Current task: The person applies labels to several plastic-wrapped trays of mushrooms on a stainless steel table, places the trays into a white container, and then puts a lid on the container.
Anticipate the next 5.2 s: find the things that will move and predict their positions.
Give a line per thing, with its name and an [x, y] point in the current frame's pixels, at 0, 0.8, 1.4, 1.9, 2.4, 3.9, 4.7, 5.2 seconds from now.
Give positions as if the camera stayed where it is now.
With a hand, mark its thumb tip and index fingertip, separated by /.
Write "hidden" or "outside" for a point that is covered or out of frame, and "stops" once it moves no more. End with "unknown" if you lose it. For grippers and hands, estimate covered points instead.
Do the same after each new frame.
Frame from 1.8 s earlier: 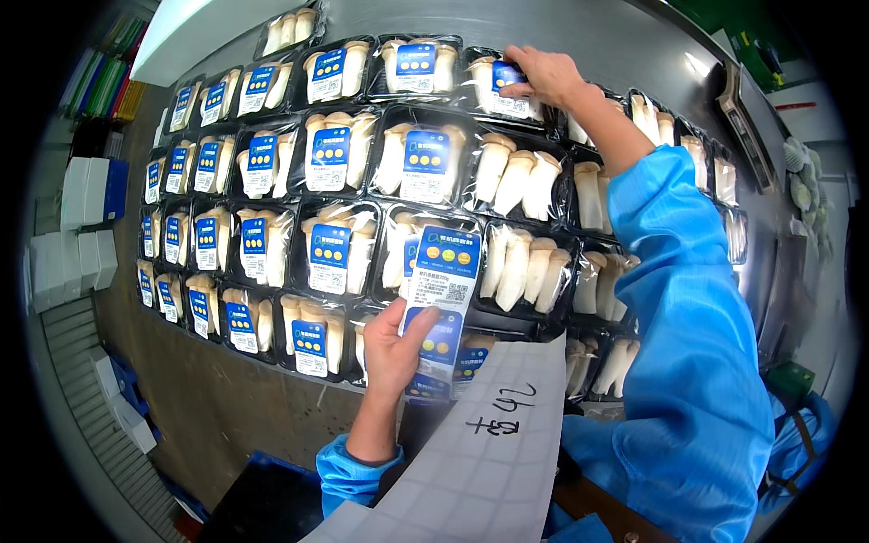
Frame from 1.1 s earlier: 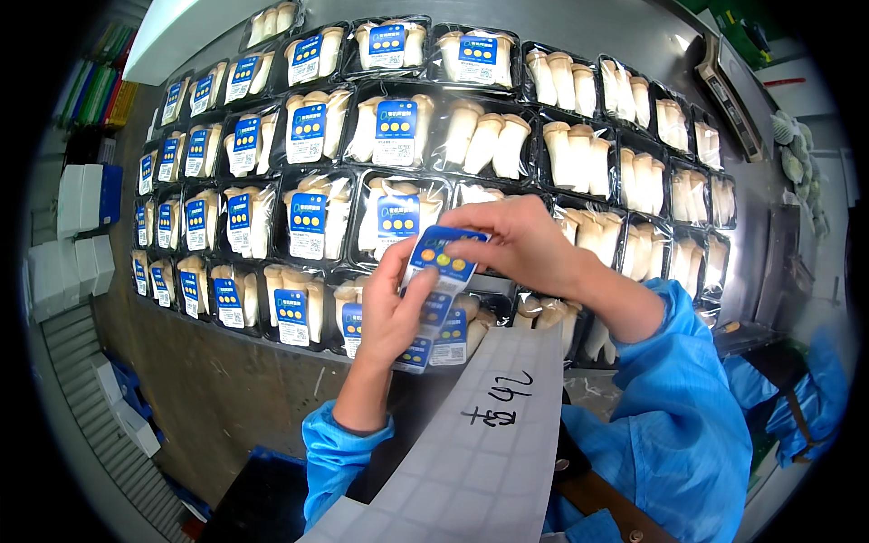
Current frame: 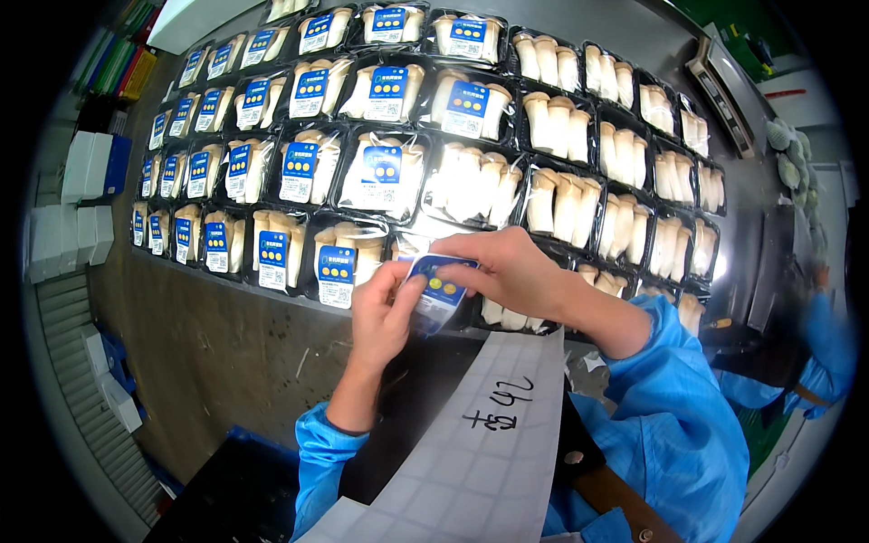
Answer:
strip of blue labels on white backing: [434, 299] [420, 322] [435, 335] [402, 339] [432, 334] [489, 337] [528, 303] [487, 282]
blue and white label: [440, 285] [471, 180] stops
blue and white label: hidden [429, 304] [443, 322] [517, 306] stops
blue and white label: hidden hidden hidden [412, 320] [445, 313] [581, 208] [573, 209] [573, 209]
blue and white label: hidden hidden hidden hidden hidden [495, 312] [533, 282] [561, 130]
left hand: [422, 283]/[421, 269] [408, 341]/[410, 329] [427, 310]/[425, 318] [395, 350]/[401, 338] [426, 344]/[432, 330] [495, 329]/[495, 321] [522, 277]/[519, 287] [474, 298]/[472, 285]
right hand: [444, 277]/[438, 254] [474, 205]/[499, 154] [461, 308]/[469, 292] [512, 306]/[526, 278] [524, 306]/[534, 289] [584, 206]/[593, 188] [554, 270]/[558, 256] [555, 138]/[560, 100]

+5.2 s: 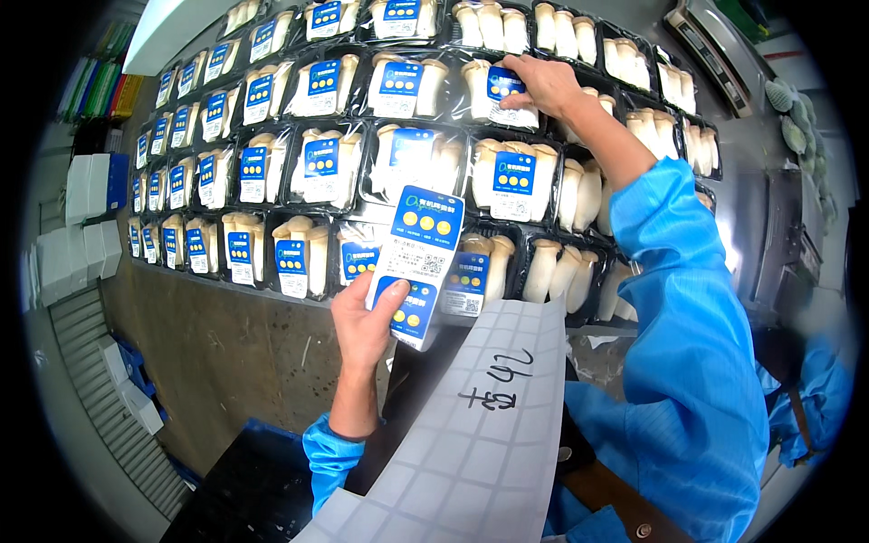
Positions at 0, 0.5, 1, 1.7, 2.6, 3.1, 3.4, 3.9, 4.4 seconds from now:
strip of blue labels on white backing: [415, 265] [436, 260] [428, 244] [444, 224] [442, 241] [438, 233] stops
blue and white label: [422, 233] [450, 230] [499, 58] [493, 22] stops
blue and white label: hidden hidden [438, 200] [454, 201] [568, 33] stops
left hand: [400, 283]/[400, 269] [415, 258]/[420, 237] [424, 254]/[422, 237] [430, 256]/[431, 233] [436, 253]/[436, 241] stops
right hand: [503, 105]/[505, 64] [466, 222]/[455, 211] [507, 39]/[512, 42] [476, 110]/[456, 146] [569, 20]/[579, 18] [554, 29]/[565, 2] [507, 20]/[511, 14] [501, 38]/[503, 25] [497, 23]/[503, 17]

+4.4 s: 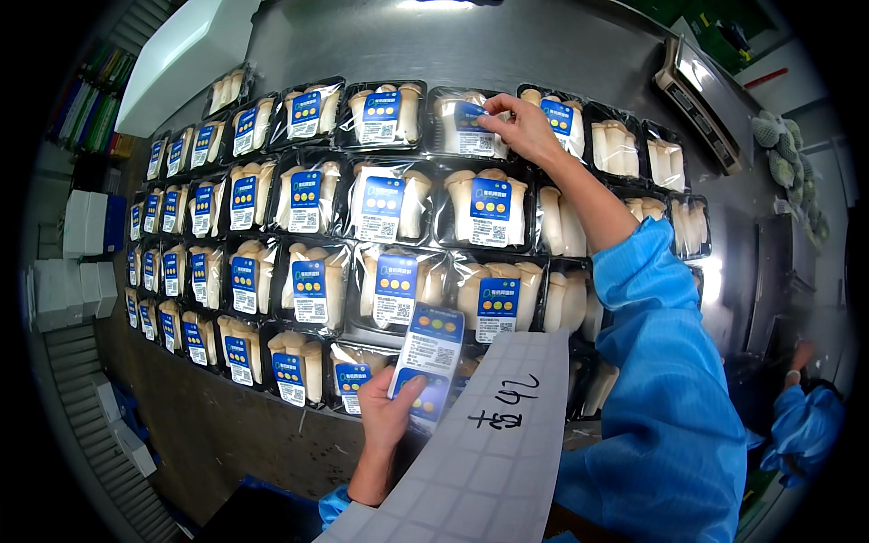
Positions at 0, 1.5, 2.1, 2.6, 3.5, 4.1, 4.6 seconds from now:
strip of blue labels on white backing: [428, 364] [427, 359] [416, 362] [457, 403] [469, 386] [471, 433] [471, 439]
blue and white label: [434, 339] [434, 335] [422, 340] [461, 376] [570, 219] stops
blue and white label: hidden hidden hidden hidden [473, 355] [474, 403] [471, 412]
left hand: [421, 379]/[422, 368] [420, 377]/[421, 369] [406, 387]/[407, 365] [457, 371]/[457, 358] [444, 404]/[459, 389] [471, 389]/[468, 394] [479, 405]/[476, 409]
right hand: [481, 123]/[487, 112] [481, 117]/[496, 93] [470, 182]/[482, 160] [492, 386]/[487, 362] [504, 334]/[491, 312] [497, 422]/[497, 396] [498, 419]/[494, 406]

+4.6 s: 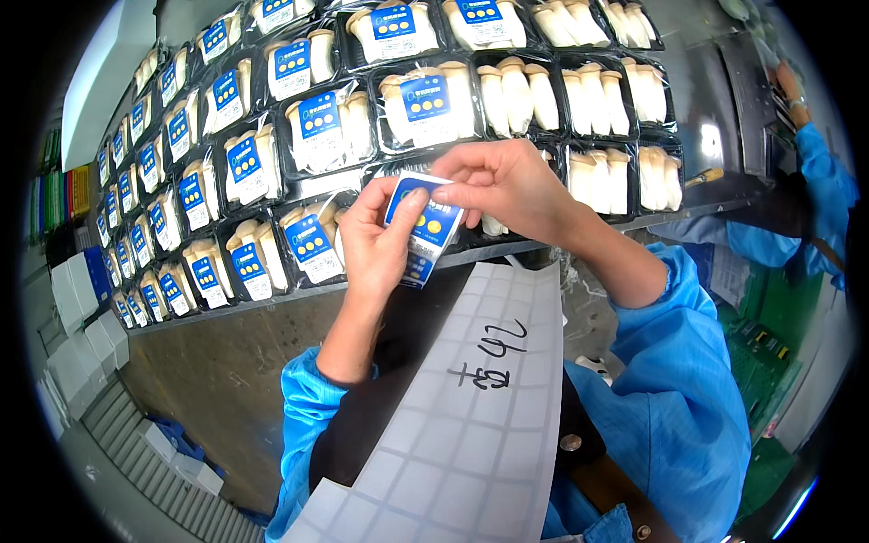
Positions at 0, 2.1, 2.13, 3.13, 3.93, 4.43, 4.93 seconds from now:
strip of blue labels on white backing: [424, 238] [416, 245] [414, 249] [498, 253] [527, 242] [502, 233] [514, 199]
blue and white label: [424, 217] [514, 99] stops
blue and white label: hidden [517, 200] [517, 202] [529, 186] stops
blue and white label: hidden [427, 215] [425, 220] [619, 184] [604, 183] stops
blue and white label: hidden hidden hidden [517, 217] [527, 223] [610, 96] [585, 99]
blue and white label: hidden hidden hidden hidden hidden [516, 192] [526, 168]
left hand: [420, 191]/[422, 202] [411, 259]/[409, 240] [412, 261]/[410, 241] [493, 255]/[491, 248] [529, 230]/[534, 195] [510, 215]/[508, 204] [503, 202]/[505, 188]
right hand: [442, 193]/[437, 186] [513, 208]/[515, 163] [513, 209]/[514, 161] [617, 176]/[624, 156] [559, 212]/[556, 183] [616, 90]/[622, 73] [582, 119]/[577, 96]

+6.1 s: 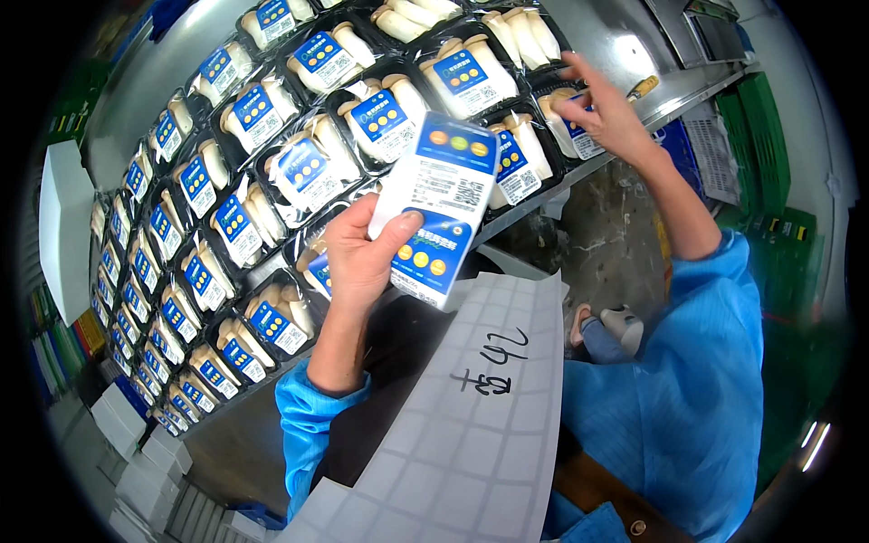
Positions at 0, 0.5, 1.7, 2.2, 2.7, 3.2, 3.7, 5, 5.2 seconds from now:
strip of blue labels on white backing: [437, 210] [426, 205] [401, 139] [377, 179] [354, 162] [371, 155] [351, 147] [393, 117] [377, 152]
blue and white label: [452, 166] [426, 167] [522, 35] stops
blue and white label: hidden hidden [433, 75] [373, 139] [354, 125] [363, 87] [407, 11] stops
blue and white label: hidden hidden hidden hidden hidden hidden [383, 141] [445, 12] outside
left hand: [414, 217]/[414, 200] [412, 173]/[391, 143] [385, 147]/[386, 138] [365, 138]/[366, 126] [342, 122]/[347, 140] [379, 129]/[378, 126] [352, 134]/[355, 131] [389, 132]/[389, 127] [371, 151]/[373, 142]
right hand: [555, 112]/[552, 69] [435, 157]/[413, 125] [496, 31]/outside [379, 112]/[371, 103] [368, 115]/[356, 106] [381, 43]/[387, 48] [411, 19]/outside outside outside

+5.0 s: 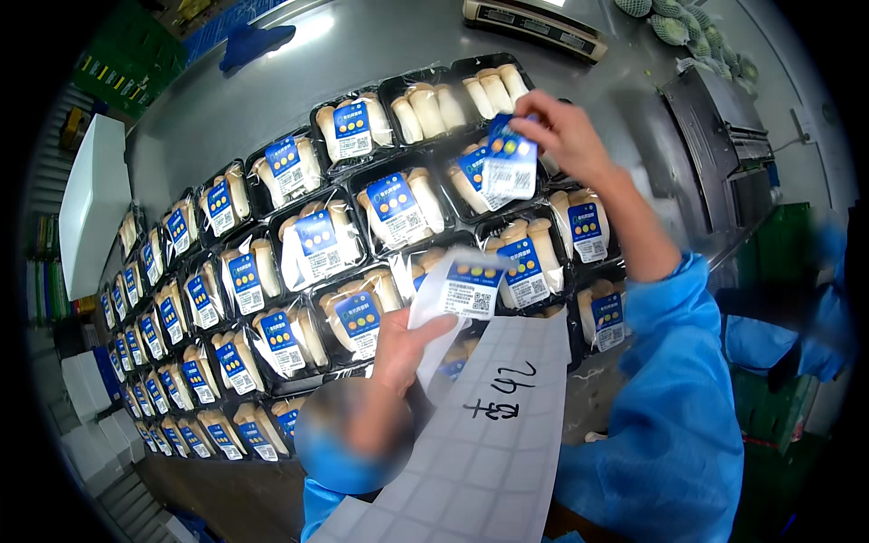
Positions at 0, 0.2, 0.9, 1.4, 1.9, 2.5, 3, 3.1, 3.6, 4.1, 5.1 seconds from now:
strip of blue labels on white backing: [455, 305] [434, 332] [433, 318] [430, 314] [421, 313] [408, 344] [415, 331] [414, 332] [387, 377] [333, 432] [239, 531]
wrapped black tray of mushrooms: [428, 110] [428, 110] [428, 110] [428, 110] [428, 110] [428, 110] [428, 110] [428, 110] [436, 109] [332, 87] [137, 396]
blue and white label: [511, 156] [571, 121] [552, 141] [552, 143] [552, 143] [552, 143] [552, 143] [552, 143] [552, 143] [552, 143] hidden
blue and white label: [471, 288] [468, 292] [458, 303] [450, 313] [426, 299] [503, 86] [497, 89] [497, 88] hidden hidden hidden
left hand: [449, 322]/[448, 311] [428, 331]/[431, 320] [428, 315]/[429, 311] [424, 307]/[425, 300] [409, 293]/[411, 309] [393, 323]/[399, 324] [402, 322]/[408, 320] [403, 326]/[409, 322] [384, 374]/[388, 368] [332, 437]/[340, 427] [223, 520]/[229, 512]
right hand: [517, 126]/[521, 122] [567, 112]/[577, 93] [561, 154]/[549, 108] [463, 322]/[446, 249] [440, 274]/[441, 261] [500, 92]/[506, 63] [493, 106]/[497, 72] [492, 102]/[498, 72] [445, 77]/[436, 71] [418, 19]/[412, 5] [127, 367]/[131, 361]

